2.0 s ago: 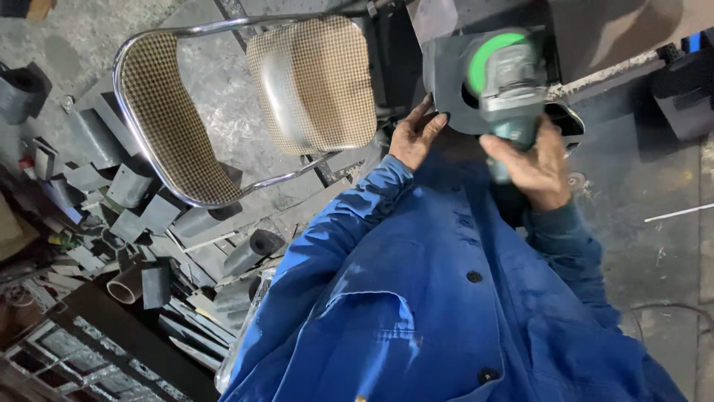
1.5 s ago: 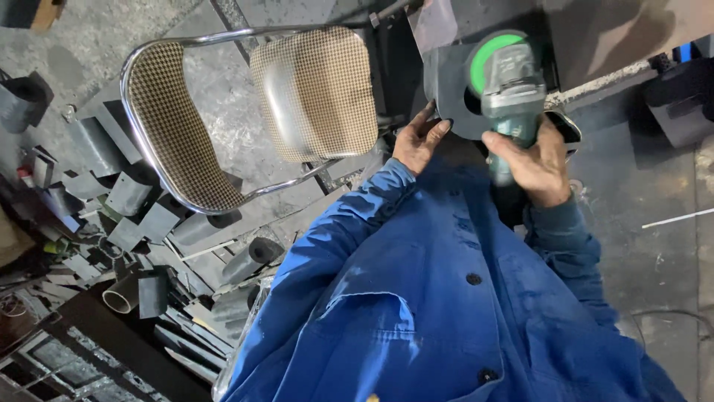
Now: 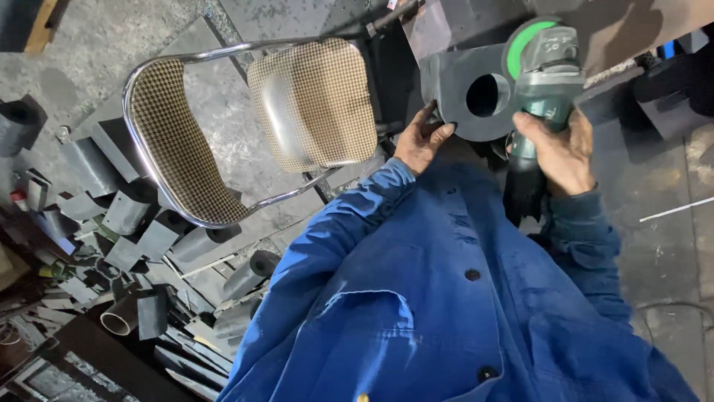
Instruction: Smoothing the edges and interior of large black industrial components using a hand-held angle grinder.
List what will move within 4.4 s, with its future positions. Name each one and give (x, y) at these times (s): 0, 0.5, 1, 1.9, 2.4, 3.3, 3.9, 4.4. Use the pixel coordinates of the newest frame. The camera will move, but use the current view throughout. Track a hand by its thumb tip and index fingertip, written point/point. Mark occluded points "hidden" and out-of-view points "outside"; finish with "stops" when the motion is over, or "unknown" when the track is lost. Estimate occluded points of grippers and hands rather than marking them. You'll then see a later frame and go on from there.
angle grinder with green disc: (544, 106) (522, 107) (487, 115) (468, 129) (496, 129) (517, 111) (540, 102) (545, 108)
left hand: (451, 130)/(434, 104) (455, 128)/(438, 102) (454, 127)/(437, 102) (453, 147)/(439, 110) (444, 122)/(430, 104) stops
right hand: (513, 122)/(521, 116) (501, 119)/(508, 112) (475, 131)/(487, 117) (458, 147)/(470, 122) (478, 147)/(491, 122) (488, 135)/(501, 115) (513, 114)/(526, 101) (521, 118)/(531, 103)

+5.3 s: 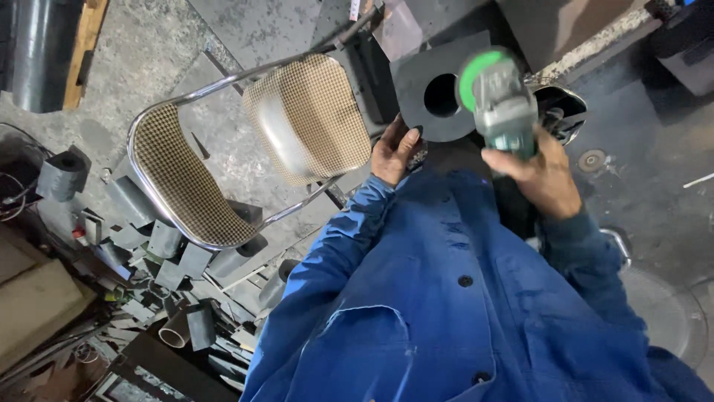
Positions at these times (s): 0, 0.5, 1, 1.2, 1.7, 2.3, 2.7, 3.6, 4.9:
angle grinder with green disc: (509, 136) (508, 157) (511, 182) (531, 196) (573, 176) (503, 159) (490, 175) (501, 153) (499, 149)
left hand: (413, 130)/(405, 110) (412, 133)/(403, 112) (413, 137)/(405, 115) (413, 138)/(410, 124) (513, 250)/(522, 204) (501, 217)/(499, 199) (507, 221)/(511, 196) (504, 161)/(507, 140) (503, 157)/(508, 138)
right hand: (490, 154)/(505, 132) (490, 172)/(506, 143) (496, 200)/(515, 168) (513, 219)/(528, 199) (558, 194)/(561, 179) (492, 186)/(501, 164) (485, 195)/(500, 164) (497, 185)/(513, 144) (491, 175)/(505, 143)

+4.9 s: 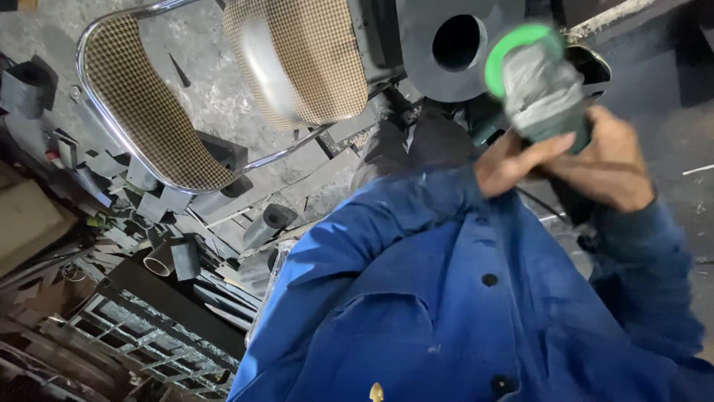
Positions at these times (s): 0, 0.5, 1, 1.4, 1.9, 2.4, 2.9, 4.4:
angle grinder with green disc: (554, 127) (567, 90) (556, 90) (552, 87) (538, 125) (626, 219) (568, 323) (563, 187)
left hand: (563, 141)/(568, 115) (568, 111)/(565, 81) (562, 114)/(559, 83) (553, 111)/(553, 85) (548, 140)/(551, 109) (542, 312)/(580, 226) (470, 360)/(539, 320) (547, 206)/(538, 169)
right hand: (537, 158)/(561, 119) (544, 128)/(574, 93) (545, 121)/(583, 88) (536, 121)/(567, 84) (533, 153)/(550, 113) (590, 232)/(593, 215) (567, 317)/(558, 299) (568, 190)/(546, 182)

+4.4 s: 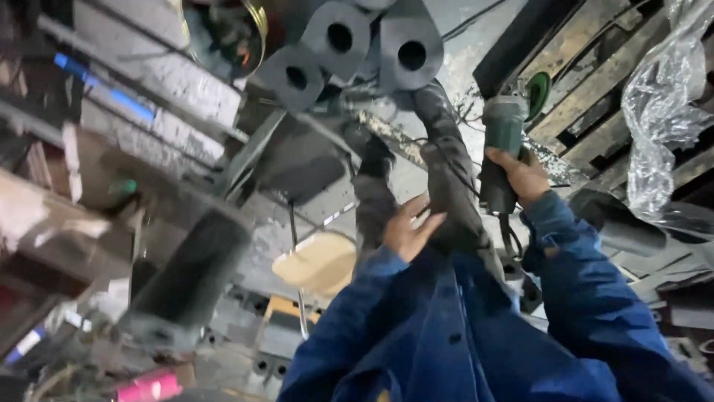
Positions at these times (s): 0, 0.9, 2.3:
left hand: (440, 218)/(424, 196) (367, 182)/(356, 169) (340, 222)/(339, 219)
right hand: (495, 149)/(495, 148) (484, 5)/outside (446, 195)/(455, 176)

